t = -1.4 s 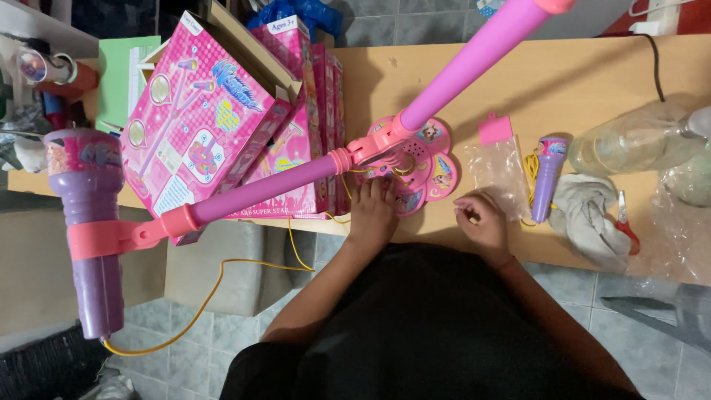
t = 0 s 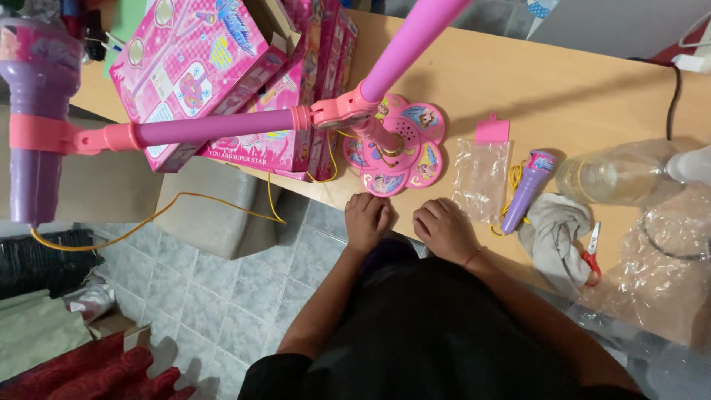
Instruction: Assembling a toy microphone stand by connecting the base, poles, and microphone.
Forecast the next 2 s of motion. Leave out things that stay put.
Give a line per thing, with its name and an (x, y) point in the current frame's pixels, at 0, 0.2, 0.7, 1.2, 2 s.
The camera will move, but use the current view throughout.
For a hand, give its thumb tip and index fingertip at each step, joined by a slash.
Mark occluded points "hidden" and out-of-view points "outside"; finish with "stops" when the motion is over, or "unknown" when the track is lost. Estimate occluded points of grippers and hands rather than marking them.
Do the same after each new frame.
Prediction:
left hand: (388, 207)/(385, 207) (388, 208)/(385, 207) (376, 181)/(376, 156) stops

